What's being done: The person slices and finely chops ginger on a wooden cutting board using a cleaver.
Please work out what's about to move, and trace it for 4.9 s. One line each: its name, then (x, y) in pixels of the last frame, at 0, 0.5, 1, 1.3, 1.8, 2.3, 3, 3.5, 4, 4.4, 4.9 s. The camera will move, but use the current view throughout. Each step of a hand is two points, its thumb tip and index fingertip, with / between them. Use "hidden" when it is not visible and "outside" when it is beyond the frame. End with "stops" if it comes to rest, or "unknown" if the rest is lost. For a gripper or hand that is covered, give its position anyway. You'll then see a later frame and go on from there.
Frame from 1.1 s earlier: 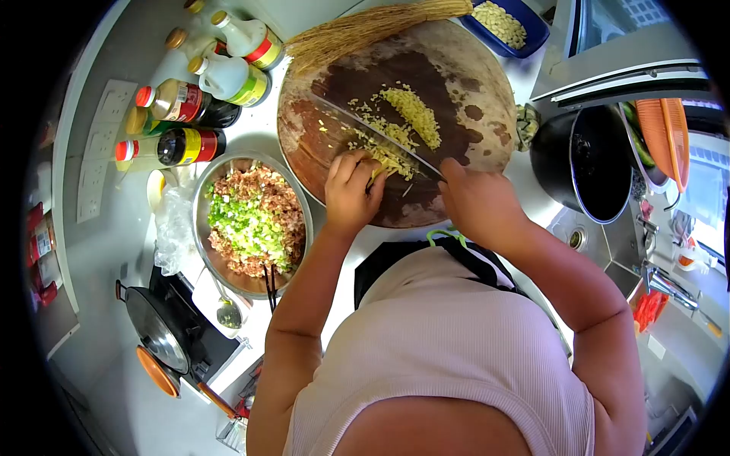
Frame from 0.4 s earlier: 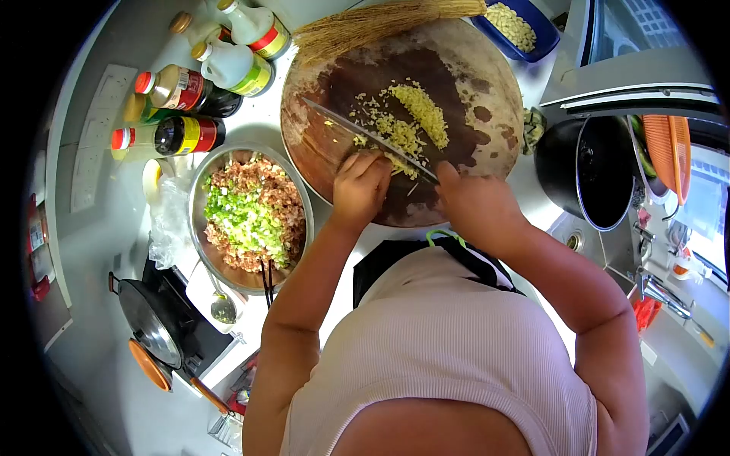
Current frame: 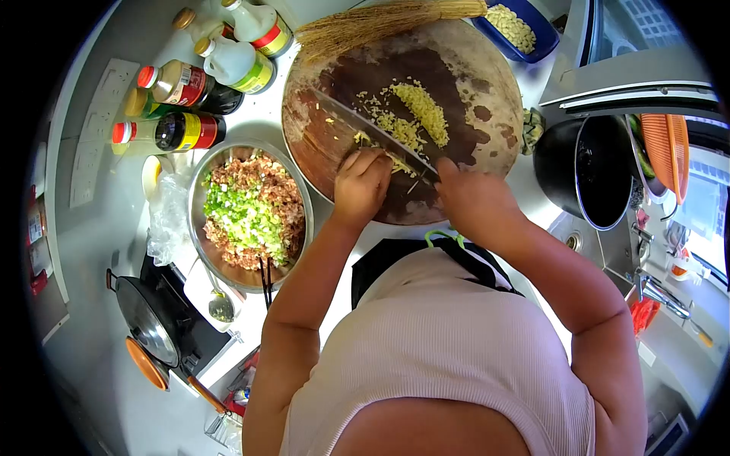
steel cleaver with red handle: (381, 137) (381, 145) (372, 132) (384, 145) (378, 146) (389, 136) (378, 151) (423, 103) (436, 91) (425, 94) (431, 100)
left hand: (387, 165)/(386, 163) (386, 165)/(384, 162) (386, 166)/(385, 163) (385, 165)/(383, 161) (380, 170)/(380, 167) (387, 177)/(383, 172) (382, 174)/(381, 172) (358, 150)/(362, 140) (350, 124)/(361, 117) (303, 133)/(310, 126) (365, 135)/(372, 119)
right hand: (447, 195)/(448, 180) (446, 196)/(445, 182) (431, 182)/(435, 172) (448, 194)/(446, 182) (433, 198)/(439, 183) (440, 191)/(449, 179) (432, 196)/(440, 184) (471, 162)/(480, 155) (466, 131)/(465, 132) (458, 129)/(468, 118) (474, 132)/(482, 111)

